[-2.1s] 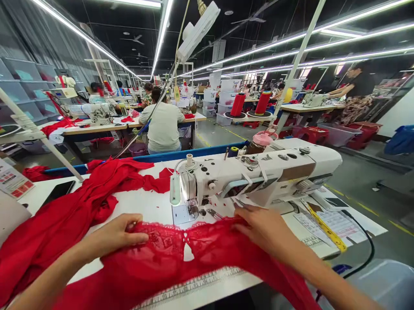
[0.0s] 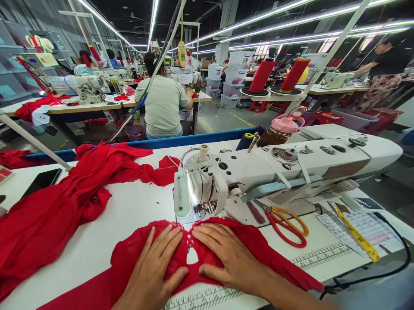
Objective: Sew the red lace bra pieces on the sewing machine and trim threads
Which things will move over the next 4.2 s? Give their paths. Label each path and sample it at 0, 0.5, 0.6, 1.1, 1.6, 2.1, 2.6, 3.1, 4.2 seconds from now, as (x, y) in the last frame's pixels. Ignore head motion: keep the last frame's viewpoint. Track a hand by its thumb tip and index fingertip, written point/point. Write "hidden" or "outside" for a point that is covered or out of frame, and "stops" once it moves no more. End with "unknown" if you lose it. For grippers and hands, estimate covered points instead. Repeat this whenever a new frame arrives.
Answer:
left hand: (181, 262)/(184, 233) (176, 259)/(183, 232) (174, 259)/(183, 233) (173, 261)/(186, 252) (168, 262)/(183, 253) (173, 261)/(183, 250) (181, 263)/(185, 233) (180, 258)/(190, 238) (180, 270)/(182, 232)
right hand: (201, 271)/(192, 234) (201, 273)/(192, 235) (201, 272)/(192, 234) (200, 275)/(190, 238) (204, 266)/(186, 251) (202, 262)/(188, 246) (205, 275)/(195, 232) (205, 274)/(195, 231) (207, 284)/(197, 235)

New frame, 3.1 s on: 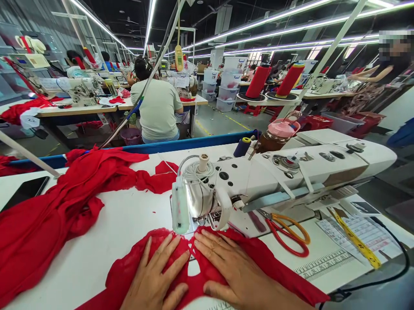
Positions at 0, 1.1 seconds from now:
left hand: (178, 274)/(188, 251) (178, 288)/(180, 245)
right hand: (206, 293)/(194, 244) (207, 305)/(196, 247)

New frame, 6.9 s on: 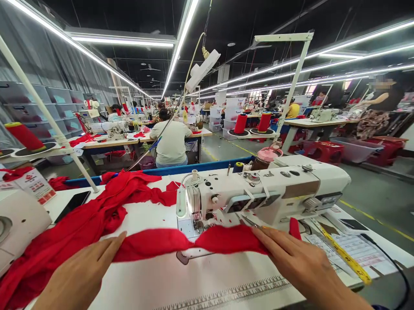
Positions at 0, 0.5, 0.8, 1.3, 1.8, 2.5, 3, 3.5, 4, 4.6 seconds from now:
red lace bra: (193, 242) (185, 262) (188, 266) (188, 268) (189, 266) (190, 256) (190, 251) (191, 254) stops
left hand: (88, 267)/(125, 235) outside/(169, 286) (183, 278)/(190, 261) (188, 267)/(183, 260) (189, 259)/(189, 252) (187, 258)/(190, 258) (188, 261)/(186, 246) (188, 262)/(187, 246) (187, 259)/(185, 239) (185, 264)/(186, 240)
right hand: (275, 244)/(253, 233) (231, 280)/(215, 272) (205, 273)/(194, 260) (193, 260)/(194, 258) (196, 255)/(192, 251) (196, 260)/(192, 251) (195, 266)/(193, 246) (196, 268)/(192, 245) (196, 269)/(192, 243) (201, 274)/(195, 242)

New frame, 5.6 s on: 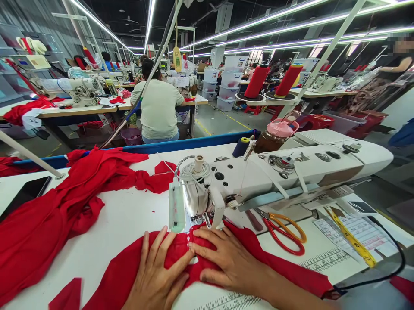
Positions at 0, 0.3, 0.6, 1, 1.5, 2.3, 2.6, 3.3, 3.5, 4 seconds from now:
left hand: (176, 263)/(191, 246) (182, 265)/(186, 245) (185, 269)/(186, 242) (184, 270)/(182, 243) (169, 259)/(181, 255) (171, 260)/(181, 248) (171, 263)/(186, 256) (179, 267)/(189, 254) (178, 267)/(188, 253) (176, 268)/(182, 245)
right hand: (201, 278)/(190, 247) (203, 255)/(194, 246) (197, 270)/(192, 240) (199, 272)/(193, 239) (199, 269)/(185, 258) (201, 268)/(191, 256) (201, 268)/(183, 255) (199, 269)/(190, 239) (198, 271)/(189, 239) (197, 272)/(190, 240)

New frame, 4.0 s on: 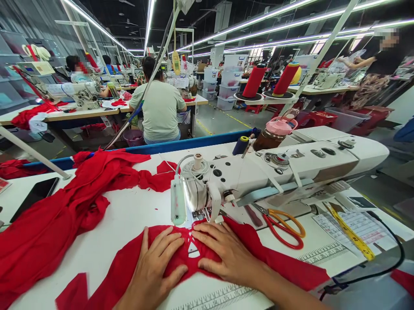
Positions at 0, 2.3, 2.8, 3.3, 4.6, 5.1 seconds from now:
red lace bra: (192, 248) (155, 278) (164, 296) (172, 281) (190, 270) (188, 274)
pink thread snips: hidden (237, 231) (237, 231) (237, 231) (212, 262) (209, 263)
left hand: (179, 261)/(184, 240) (174, 264)/(180, 258) (174, 270)/(178, 262) (182, 275)/(184, 275) (191, 261)/(195, 259) (192, 271)/(195, 265)
right hand: (199, 265)/(192, 235) (211, 267)/(199, 267) (187, 273)/(179, 278) (193, 250)/(200, 259) (207, 270)/(217, 277) (202, 267)/(209, 272)

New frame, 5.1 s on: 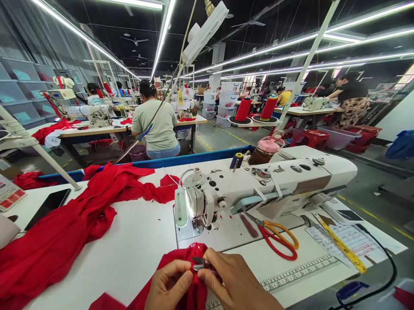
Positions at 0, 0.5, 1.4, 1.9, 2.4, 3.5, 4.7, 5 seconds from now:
red lace bra: (189, 276) (189, 276) (187, 279) (182, 284) outside (185, 298) (185, 290) (193, 291)
pink thread snips: (207, 265) (208, 269) (204, 286) (218, 248) (229, 234) stops
scissors with red and orange handles: (271, 234) (271, 234) (271, 234) (271, 234) (271, 234) (271, 234) (279, 239) (246, 286)
left hand: (192, 271)/(195, 269) (190, 275)/(195, 270) (195, 280)/(200, 283) (181, 276)/(183, 284) (161, 296)/(160, 304) (195, 282)/(194, 274) (196, 267)/(189, 269) (205, 270)/(197, 272)
right hand: (201, 270)/(207, 276) (204, 272)/(209, 278) (206, 283)/(204, 285) (210, 251)/(211, 242) (174, 307)/(170, 302) (197, 277)/(202, 282) (290, 243)/(283, 237) (245, 299)/(247, 287)

